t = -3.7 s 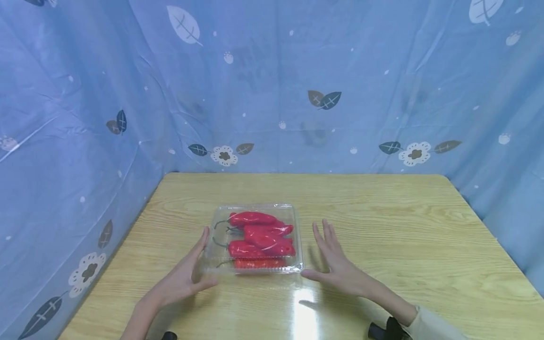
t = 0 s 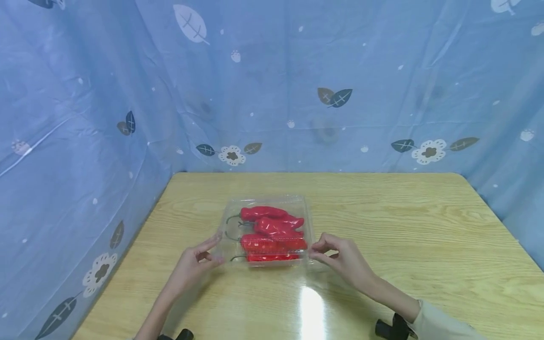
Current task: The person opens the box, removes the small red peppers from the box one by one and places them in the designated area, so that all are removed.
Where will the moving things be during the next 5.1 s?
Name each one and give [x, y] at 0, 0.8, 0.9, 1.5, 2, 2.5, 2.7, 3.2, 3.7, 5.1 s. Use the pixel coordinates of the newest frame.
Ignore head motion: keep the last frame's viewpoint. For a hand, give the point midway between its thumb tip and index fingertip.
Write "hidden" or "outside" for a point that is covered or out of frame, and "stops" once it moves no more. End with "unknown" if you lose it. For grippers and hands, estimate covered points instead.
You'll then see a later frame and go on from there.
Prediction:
clear plastic clamshell box: [266, 231] [264, 220] [263, 222] [266, 237] stops
red pepper: hidden [291, 241] [291, 241] [291, 241] [291, 241] [291, 241] [293, 249] [288, 245] [285, 244] [328, 192]
left hand: [224, 249] [222, 262] [221, 265] [220, 272] stops
right hand: [313, 257] [296, 153] [296, 156] [299, 179] [315, 172] [305, 229] [301, 233] [285, 233] [275, 238] [330, 177]

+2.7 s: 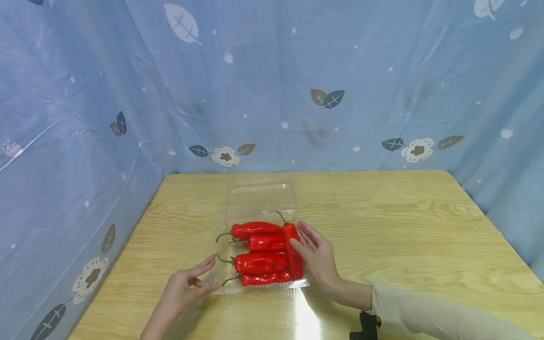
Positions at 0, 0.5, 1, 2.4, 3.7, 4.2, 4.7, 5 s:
red pepper: [293, 249] [288, 245] [284, 244] [323, 192] [312, 198] stops
right hand: [297, 232] [281, 233] [272, 238] [324, 176] [314, 184] [322, 172] [299, 202] [282, 228]

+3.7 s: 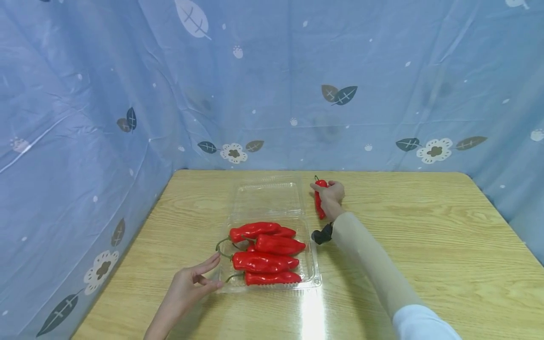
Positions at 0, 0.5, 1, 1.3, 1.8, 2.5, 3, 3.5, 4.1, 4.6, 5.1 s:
red pepper: [279, 245] [279, 245] [279, 245] [279, 245] [275, 246] [274, 247] [274, 246] [278, 228] [335, 227] [346, 207] [341, 194]
right hand: [322, 183] [331, 172] [306, 203] [288, 228] [259, 243] [261, 246] [261, 247] [267, 225] [324, 217] [346, 189] [344, 179]

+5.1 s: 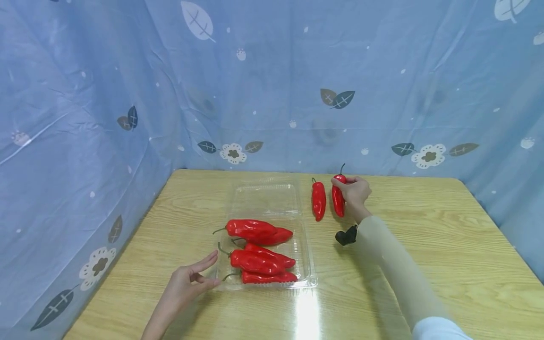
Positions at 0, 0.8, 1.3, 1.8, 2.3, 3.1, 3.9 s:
right hand: [341, 181] [338, 184] [338, 185] [340, 183] [344, 179] [288, 226] [242, 256]

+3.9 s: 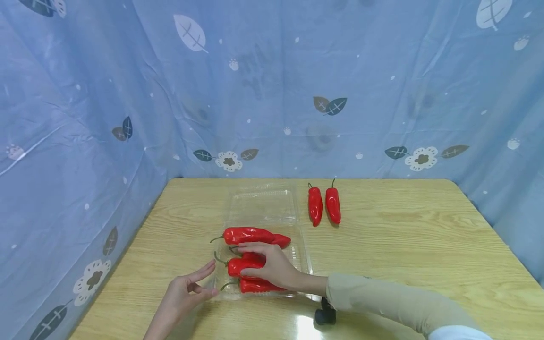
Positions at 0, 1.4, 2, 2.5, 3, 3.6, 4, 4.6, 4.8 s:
red pepper: [252, 269] [255, 270] [256, 274] [261, 256] [288, 251] [348, 242] [361, 226] [356, 205] [356, 201]
right hand: [239, 263] [239, 273] [235, 277] [240, 260] [271, 251] [331, 230] [353, 207] [354, 189] [355, 186]

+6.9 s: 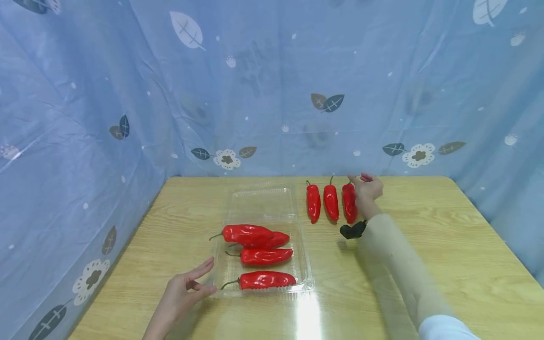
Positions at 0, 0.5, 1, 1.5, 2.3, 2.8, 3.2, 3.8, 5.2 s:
red pepper: [266, 280] [266, 280] [266, 280] [266, 280] [263, 281] [264, 276] [263, 275] [277, 258] [378, 227]
right hand: [356, 175] [322, 194] [288, 247] [262, 266] [246, 282] [247, 279] [244, 278] [259, 260] [372, 212]

